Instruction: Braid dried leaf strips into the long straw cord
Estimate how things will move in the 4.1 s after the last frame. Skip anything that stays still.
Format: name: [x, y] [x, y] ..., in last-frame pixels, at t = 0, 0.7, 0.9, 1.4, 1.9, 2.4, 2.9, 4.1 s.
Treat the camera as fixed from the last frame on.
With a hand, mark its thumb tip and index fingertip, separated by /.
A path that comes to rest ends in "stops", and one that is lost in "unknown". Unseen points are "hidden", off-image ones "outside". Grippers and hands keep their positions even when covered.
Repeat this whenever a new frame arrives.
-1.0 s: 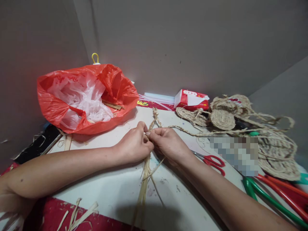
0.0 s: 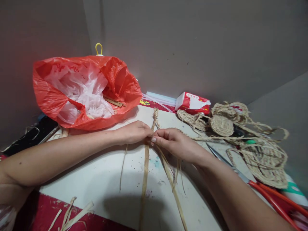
left hand: [154, 136]/[151, 143] [155, 136]/[151, 143] [153, 135]/[149, 142] [154, 136]/[148, 141] [156, 133]/[147, 140] [160, 138]/[152, 144] [144, 136]/[141, 140] [149, 136]/[149, 141]
right hand: [150, 139]/[156, 146] [152, 136]/[155, 147] [147, 140]/[148, 151] [139, 159]/[140, 165] [153, 123]/[152, 130] [148, 128]/[155, 143] [146, 133]/[156, 143] [146, 133]/[152, 143]

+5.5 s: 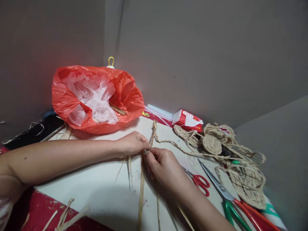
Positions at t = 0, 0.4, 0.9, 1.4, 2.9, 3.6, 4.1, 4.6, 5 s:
left hand: [152, 148]/[147, 152] [155, 147]/[151, 152] [156, 148]/[151, 152] [147, 144]/[143, 150] [150, 146]/[147, 152] [151, 147]/[146, 153] [153, 149]/[147, 151] [155, 151]/[149, 154] [156, 150]/[150, 158]
right hand: [146, 152]/[147, 164] [141, 183]/[155, 200] [151, 142]/[154, 156] [149, 143]/[153, 153] [148, 148]/[150, 157] [148, 147]/[149, 158] [147, 157]/[146, 162] [138, 204]/[148, 213] [146, 141]/[147, 152]

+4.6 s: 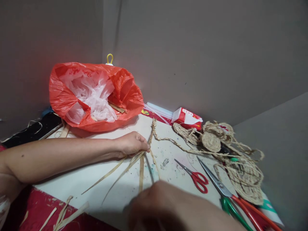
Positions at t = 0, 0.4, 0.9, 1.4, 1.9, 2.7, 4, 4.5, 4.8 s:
braided straw cord with loose leaf ends: [149, 144] [149, 139] [150, 141] [150, 141] [146, 142] [151, 138] [152, 130] [149, 131] [160, 133]
left hand: [153, 148]/[148, 152] [155, 148]/[148, 156] [154, 148]/[149, 152] [150, 143]/[145, 147] [142, 160]/[144, 159] [152, 139]/[151, 146] [156, 117]/[152, 118] [157, 115]/[154, 113] [148, 110]/[146, 114]
right hand: [136, 201]/[145, 210] [145, 139]/[145, 149] [148, 141]/[156, 155] [149, 141]/[160, 153] [142, 142]/[151, 155] [152, 138]/[155, 148] [150, 136]/[155, 145] [148, 137]/[154, 147] [155, 135]/[160, 145]

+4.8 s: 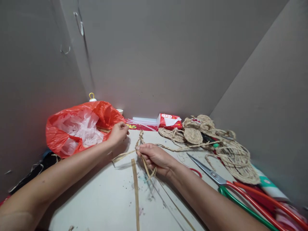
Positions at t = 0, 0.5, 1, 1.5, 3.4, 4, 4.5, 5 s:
braided straw cord with loose leaf ends: [138, 144] [139, 144] [138, 148] [136, 144] [134, 149] [135, 146] [133, 148] [132, 148]
long flat dried leaf strip: [136, 192] [128, 205] [94, 219] [128, 145] [129, 198] [126, 192] [128, 161] [123, 156]
left hand: [129, 128]/[129, 131] [134, 169]/[134, 169] [123, 172]/[122, 165] [131, 143]/[128, 147] [103, 121]/[101, 125] [119, 152]/[117, 151] [130, 156]/[128, 153] [126, 146]/[124, 152]
right hand: [134, 147]/[141, 155] [134, 145]/[140, 152] [132, 151]/[138, 157] [133, 146]/[136, 155] [130, 154]/[137, 162] [130, 149]/[135, 158] [130, 150]/[134, 159] [130, 151]/[135, 160]

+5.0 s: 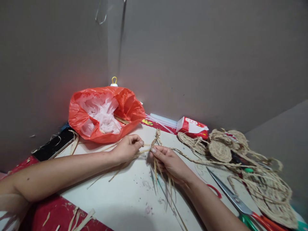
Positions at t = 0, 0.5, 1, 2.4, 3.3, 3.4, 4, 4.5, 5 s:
braided straw cord with loose leaf ends: [152, 145] [150, 147] [150, 146] [149, 151] stops
left hand: [147, 141]/[142, 146] [145, 148]/[142, 150] [148, 151]/[149, 152] [152, 156]/[147, 159] [149, 155]/[146, 158] [150, 155]/[147, 158] [151, 154]/[146, 158] [149, 151]/[146, 159] [149, 150]/[145, 152]
right hand: [150, 148]/[152, 157] [148, 152]/[149, 158] [149, 152]/[149, 158] [146, 157]/[151, 166] [146, 158]/[148, 169] [146, 161]/[147, 170] [151, 146]/[152, 157] [148, 150]/[159, 166] [150, 151]/[158, 164]

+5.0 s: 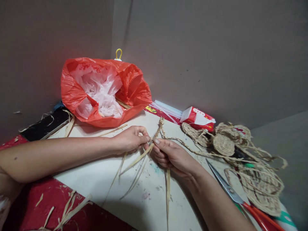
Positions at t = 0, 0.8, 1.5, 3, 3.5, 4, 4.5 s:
left hand: [153, 138]/[148, 139] [149, 139]/[148, 143] [149, 145]/[152, 144] [152, 146]/[148, 149] [154, 146]/[150, 154] [155, 147]/[149, 151] [154, 142]/[149, 147]
right hand: [154, 140]/[161, 154] [147, 141]/[150, 154] [148, 139]/[155, 152] [149, 147]/[149, 155] [151, 144]/[152, 155] [147, 153]/[146, 159] [158, 137]/[158, 150]

